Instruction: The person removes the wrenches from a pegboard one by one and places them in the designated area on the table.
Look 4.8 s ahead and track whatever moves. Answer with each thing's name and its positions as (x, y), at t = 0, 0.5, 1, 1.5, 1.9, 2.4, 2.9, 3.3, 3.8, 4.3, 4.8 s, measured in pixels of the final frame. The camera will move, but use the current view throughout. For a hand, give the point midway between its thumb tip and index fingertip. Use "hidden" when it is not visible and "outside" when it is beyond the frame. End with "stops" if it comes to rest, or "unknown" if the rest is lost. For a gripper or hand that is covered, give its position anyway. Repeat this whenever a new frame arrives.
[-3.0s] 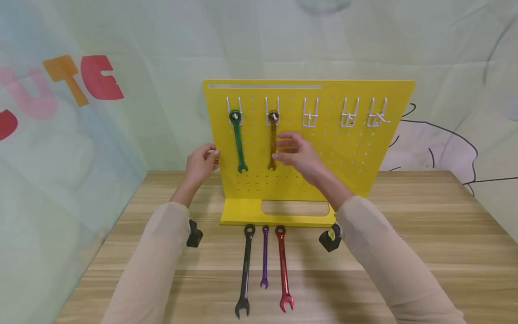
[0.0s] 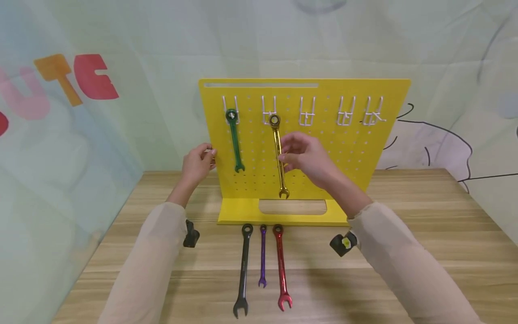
gold ratchet wrench: (279, 157) (282, 161) (289, 197) (300, 239) (303, 259) stops
right hand: (269, 152) (272, 157) (279, 192) (288, 230) (290, 247) (290, 249) (296, 237) (290, 218) (271, 195) (256, 179) (247, 167)

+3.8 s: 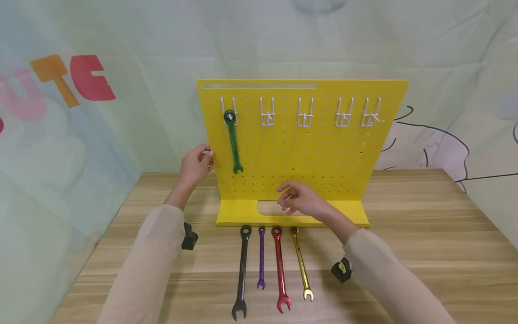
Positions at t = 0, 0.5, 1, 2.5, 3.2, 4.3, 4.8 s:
green ratchet wrench: (234, 142) (234, 142) (234, 142) (234, 142) (233, 145) (236, 150) (238, 153)
right hand: (269, 197) (254, 181) (245, 168) (229, 151) (228, 151) (227, 153) (228, 156)

